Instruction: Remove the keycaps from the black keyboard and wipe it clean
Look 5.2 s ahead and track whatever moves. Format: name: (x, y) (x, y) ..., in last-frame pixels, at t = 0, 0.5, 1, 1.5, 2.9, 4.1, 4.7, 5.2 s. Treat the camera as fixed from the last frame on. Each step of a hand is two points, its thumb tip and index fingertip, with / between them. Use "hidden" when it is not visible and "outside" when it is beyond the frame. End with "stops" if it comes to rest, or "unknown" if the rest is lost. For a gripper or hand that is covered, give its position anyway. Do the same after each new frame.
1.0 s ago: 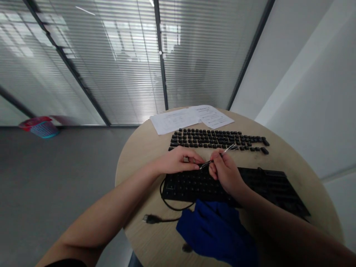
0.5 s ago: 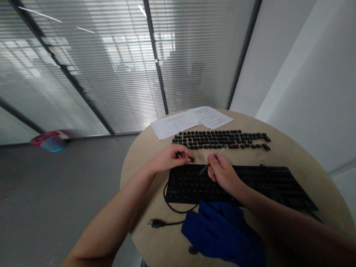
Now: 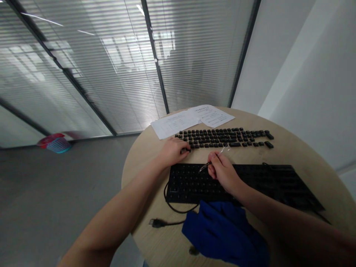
wire keycap puller: (214, 160) (214, 160) (214, 161) (214, 162) (254, 165) (229, 176) (226, 178) (221, 187)
left hand: (187, 153)/(189, 151) (185, 155)/(186, 154) (185, 154)/(186, 152) (185, 149)/(185, 151) (203, 162)/(201, 166) (204, 165)/(206, 165) (209, 174)/(214, 167) (209, 174)/(214, 167)
right hand: (209, 152)/(208, 162) (208, 153)/(209, 162) (207, 154)/(209, 163) (208, 154)/(210, 165) (247, 158)/(246, 169) (215, 184)/(222, 189) (212, 185)/(220, 191) (209, 198)/(216, 199)

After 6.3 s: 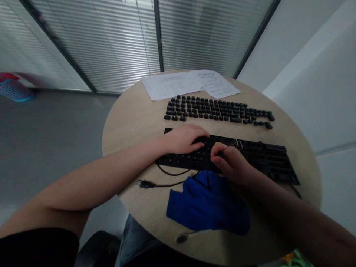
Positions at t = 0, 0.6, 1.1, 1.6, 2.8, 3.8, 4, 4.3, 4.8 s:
wire keycap puller: (224, 152) (219, 159) (225, 159) (225, 159) (252, 156) (266, 143) (272, 137) (261, 135) (235, 145)
black spacebar keycap: hidden hidden hidden hidden (203, 173) (211, 144) (211, 128) (212, 128) (212, 138)
left hand: (203, 145)/(209, 139) (203, 145)/(209, 139) (203, 145)/(208, 139) (204, 145)/(209, 139) (201, 140)/(203, 143) (190, 148)/(186, 150) (193, 135)/(188, 138) (196, 134)/(195, 136) (196, 137)/(200, 139)
right hand: (207, 159)/(213, 163) (203, 165)/(209, 169) (208, 163)/(212, 167) (209, 163)/(213, 167) (230, 156)/(233, 160) (261, 137)/(246, 145) (279, 130)/(250, 136) (247, 130)/(236, 123) (221, 143)/(218, 137)

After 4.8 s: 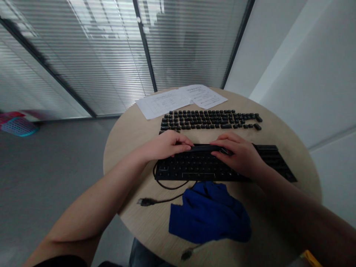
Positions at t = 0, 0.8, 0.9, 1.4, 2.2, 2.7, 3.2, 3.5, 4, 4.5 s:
wire keycap puller: (227, 151) hidden hidden hidden hidden (273, 138) (252, 143) (249, 141) stops
black spacebar keycap: (204, 148) (195, 134) (195, 135) (192, 134) (190, 132) (193, 131) stops
left hand: (189, 149)/(195, 151) (162, 112)/(166, 117) (160, 110)/(165, 115) (160, 110)/(164, 116) (161, 111)/(165, 117) (180, 128)/(182, 133) (202, 153)/(202, 142) (207, 153)/(204, 143) (213, 150)/(208, 145) (212, 149)/(208, 144)
right hand: (214, 151)/(210, 146) (204, 135)/(203, 133) (203, 137)/(203, 135) (195, 136)/(193, 134) (201, 129)/(199, 128) (288, 117)/(256, 131) (258, 130)/(242, 142) (253, 131)/(239, 142) (257, 129)/(241, 139) (256, 129)/(241, 139)

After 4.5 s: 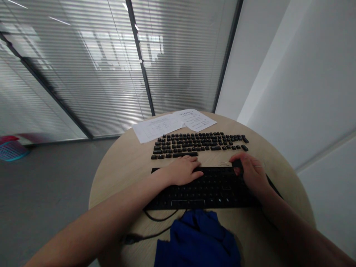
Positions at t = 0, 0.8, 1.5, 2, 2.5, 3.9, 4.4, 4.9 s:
wire keycap puller: (238, 163) (226, 168) (222, 182) (219, 184) (216, 192) (224, 178) (220, 176) (217, 181)
small black keycap: hidden hidden hidden hidden hidden (205, 188) (204, 185) (201, 194)
left hand: (204, 173)/(201, 166) (192, 180)/(195, 165) (196, 189)/(199, 170) (198, 190)/(201, 170) (198, 190)/(201, 171) (197, 190)/(201, 170) (200, 189)/(205, 185) (198, 194)/(203, 194)
right hand: (240, 153)/(230, 162) (225, 169)/(222, 169) (215, 186)/(213, 192) (210, 187)/(212, 193) (207, 199)/(210, 202) (223, 175)/(220, 180) (222, 167)/(218, 175) (217, 170)/(214, 180)

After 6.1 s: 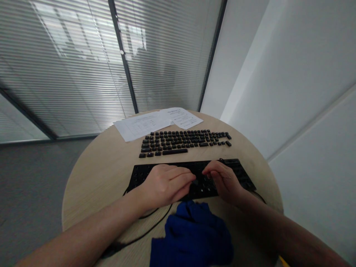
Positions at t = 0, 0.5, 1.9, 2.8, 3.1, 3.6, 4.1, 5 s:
wire keycap puller: (211, 175) (209, 180) hidden hidden hidden (229, 146) (221, 174) (214, 175)
small black keycap: (195, 182) (195, 179) (192, 151) stops
left hand: (190, 183)/(196, 179) (190, 183)/(193, 182) (176, 180)/(175, 177) (175, 179)/(175, 176) (175, 179)/(176, 176) (173, 176)/(175, 172) (176, 173)/(179, 168) (182, 196)/(190, 174)
right hand: (209, 171)/(202, 176) (195, 185)/(195, 182) (194, 152)/(194, 151) (193, 153)/(192, 150) (193, 153)/(193, 150) (226, 135)/(214, 143) (218, 178)/(217, 177) (209, 176)/(212, 183)

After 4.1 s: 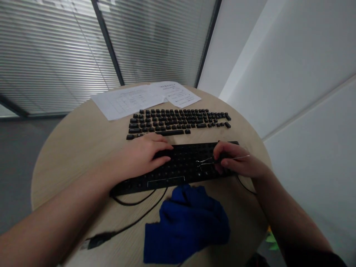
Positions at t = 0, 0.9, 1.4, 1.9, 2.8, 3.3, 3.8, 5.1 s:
wire keycap puller: (221, 159) (212, 160) (211, 168) (215, 166) (216, 164) (252, 157) (215, 153) (209, 163)
small black keycap: hidden hidden hidden hidden hidden (216, 168) (194, 162) (193, 163)
left hand: (169, 157)/(173, 151) (176, 181)/(185, 157) (176, 180)/(185, 157) (176, 181)/(186, 159) (177, 181)/(186, 163) (177, 183)/(187, 164) (186, 165)/(193, 159) (185, 168)/(192, 165)
right hand: (219, 164)/(216, 162) (208, 161)/(209, 167) (202, 181)/(208, 181) (208, 177)/(214, 179) (210, 171)/(213, 176) (252, 158)/(240, 164) (217, 147)/(211, 155) (192, 169)/(190, 165)

